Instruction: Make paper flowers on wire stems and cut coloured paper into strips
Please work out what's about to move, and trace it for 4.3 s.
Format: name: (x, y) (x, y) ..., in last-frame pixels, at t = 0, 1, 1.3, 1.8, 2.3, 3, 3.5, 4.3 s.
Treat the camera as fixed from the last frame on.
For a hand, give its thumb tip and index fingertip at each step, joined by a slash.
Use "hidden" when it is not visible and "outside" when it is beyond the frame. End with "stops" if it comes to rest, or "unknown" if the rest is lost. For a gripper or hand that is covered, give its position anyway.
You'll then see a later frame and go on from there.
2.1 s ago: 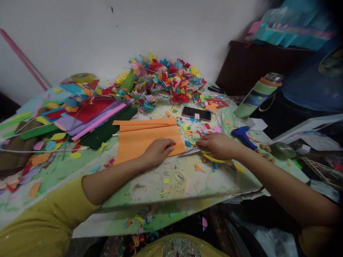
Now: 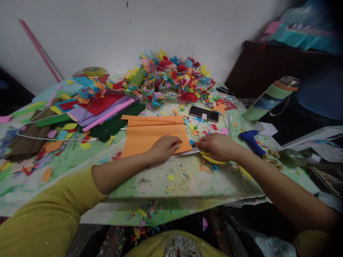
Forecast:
yellow-handled scissors: (201, 153) (198, 154) (198, 154) (195, 155) (193, 155) (191, 156) (189, 156) (185, 156)
left hand: (180, 145)/(182, 144) (180, 146)/(182, 144) (180, 146)/(182, 144) (179, 146)/(182, 142) (174, 144)/(177, 135) stops
right hand: (201, 160)/(194, 146) (200, 156)/(194, 150) (198, 158)/(198, 152) (196, 158)/(198, 153) (194, 159)/(195, 153) (189, 167)/(191, 146) (188, 166)/(182, 147) (183, 164)/(178, 141)

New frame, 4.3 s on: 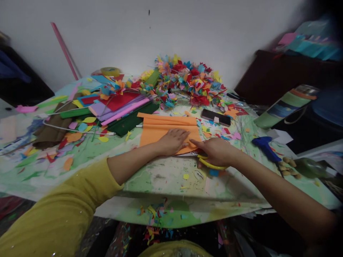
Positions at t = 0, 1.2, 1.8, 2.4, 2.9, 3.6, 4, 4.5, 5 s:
yellow-handled scissors: (199, 156) (197, 157) (192, 157) (185, 157) (181, 157) (178, 157) (173, 158) (167, 158) (162, 159)
left hand: (188, 145)/(189, 134) (177, 143)/(179, 132) (177, 143)/(179, 132) (177, 143)/(179, 131) (176, 143)/(178, 132) (171, 142)/(174, 130) stops
right hand: (197, 165)/(191, 141) (196, 163)/(190, 141) (192, 165)/(187, 144) (183, 163)/(179, 143) (179, 163)/(175, 139) (176, 161)/(172, 138) (171, 161)/(167, 138) (164, 164)/(160, 137) (159, 165)/(157, 137)

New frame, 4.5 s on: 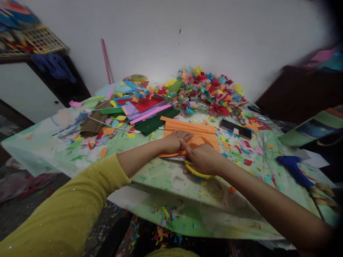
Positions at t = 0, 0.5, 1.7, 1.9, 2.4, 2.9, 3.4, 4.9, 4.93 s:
orange crepe paper sheet: (190, 135) (192, 135) (198, 140) (201, 139) (196, 133) (190, 145) (190, 145) (218, 100) (219, 99)
yellow-handled scissors: (186, 161) (182, 162) (240, 146) (239, 148) (242, 150) (239, 149) (241, 150) (241, 147) (241, 147)
orange paper strip: hidden hidden (206, 157) (208, 149) (201, 137) (192, 124) (194, 126) (210, 142) (211, 142)
left hand: (188, 146)/(193, 137) (188, 146)/(194, 137) (199, 159)/(198, 159) (202, 146)/(197, 148) (204, 134)/(199, 131) (185, 126)/(186, 126) (185, 127)/(185, 128) (194, 141)/(197, 142) (194, 141)/(196, 142)
right hand: (183, 167)/(181, 140) (178, 167)/(178, 140) (230, 148)/(237, 135) (231, 147)/(235, 135) (232, 150)/(235, 136) (235, 151)/(235, 139) (236, 151)/(237, 142) (232, 106)/(230, 102) (232, 105)/(231, 101)

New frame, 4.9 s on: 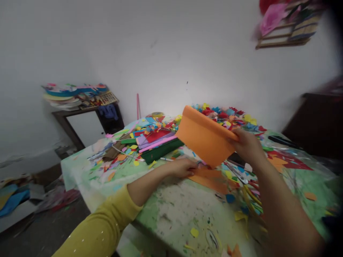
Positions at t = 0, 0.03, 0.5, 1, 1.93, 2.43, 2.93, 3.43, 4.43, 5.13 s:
orange crepe paper sheet: (206, 136) (207, 134) (202, 133) (190, 140) (185, 119) (172, 121) (164, 122) stops
orange paper strip: (206, 178) (207, 179) (200, 179) (191, 173) stops
pink crepe paper sheet: (159, 143) (159, 143) (159, 143) (159, 143) (159, 143) (159, 143) (159, 143) (167, 139) (159, 142) (163, 153)
left hand: (192, 175)/(195, 176) (192, 175)/(195, 176) (198, 166)/(199, 165) (195, 154)/(202, 149) (183, 134)/(178, 129) unknown
right hand: (228, 140)/(227, 136) (228, 139)/(227, 135) (230, 136)/(228, 134) (199, 149)/(195, 150) (196, 164)/(199, 169) (196, 165)/(199, 170) (217, 168)/(219, 173) (256, 211)/(245, 195) (237, 196)/(233, 190) (216, 187)/(217, 180)

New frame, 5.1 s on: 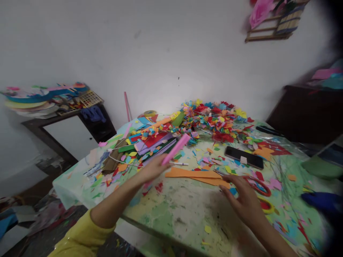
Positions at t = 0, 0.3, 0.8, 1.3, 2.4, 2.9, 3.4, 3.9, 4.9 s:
pink crepe paper sheet: (168, 159) (194, 194) (192, 202) (199, 205) (201, 202) (200, 187) (198, 185) (198, 190) (197, 186)
left hand: (172, 163)/(172, 161) (205, 206)/(203, 201) (197, 186)/(202, 191) (196, 183)/(205, 193) (197, 189)/(203, 182) (191, 173)/(191, 173) (193, 168)/(194, 168) (189, 210)/(191, 202) (176, 190)/(172, 192)
right hand: (222, 186)/(221, 179) (204, 176)/(206, 183) (207, 184)/(209, 186) (213, 188)/(212, 184) (226, 180)/(228, 178) (226, 189)/(226, 180) (222, 201)/(218, 193) (222, 215)/(219, 210) (217, 200)/(224, 208)

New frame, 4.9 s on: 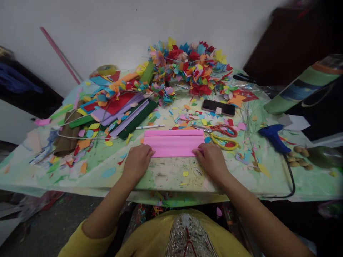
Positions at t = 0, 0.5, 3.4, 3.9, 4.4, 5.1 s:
left hand: (154, 151)/(151, 154) (156, 158)/(169, 152) unknown
right hand: (194, 150)/(199, 155) (193, 149)/(199, 153) (190, 173)/(191, 150) (224, 177)/(220, 158) (241, 160)/(247, 145) (227, 181)/(226, 160)

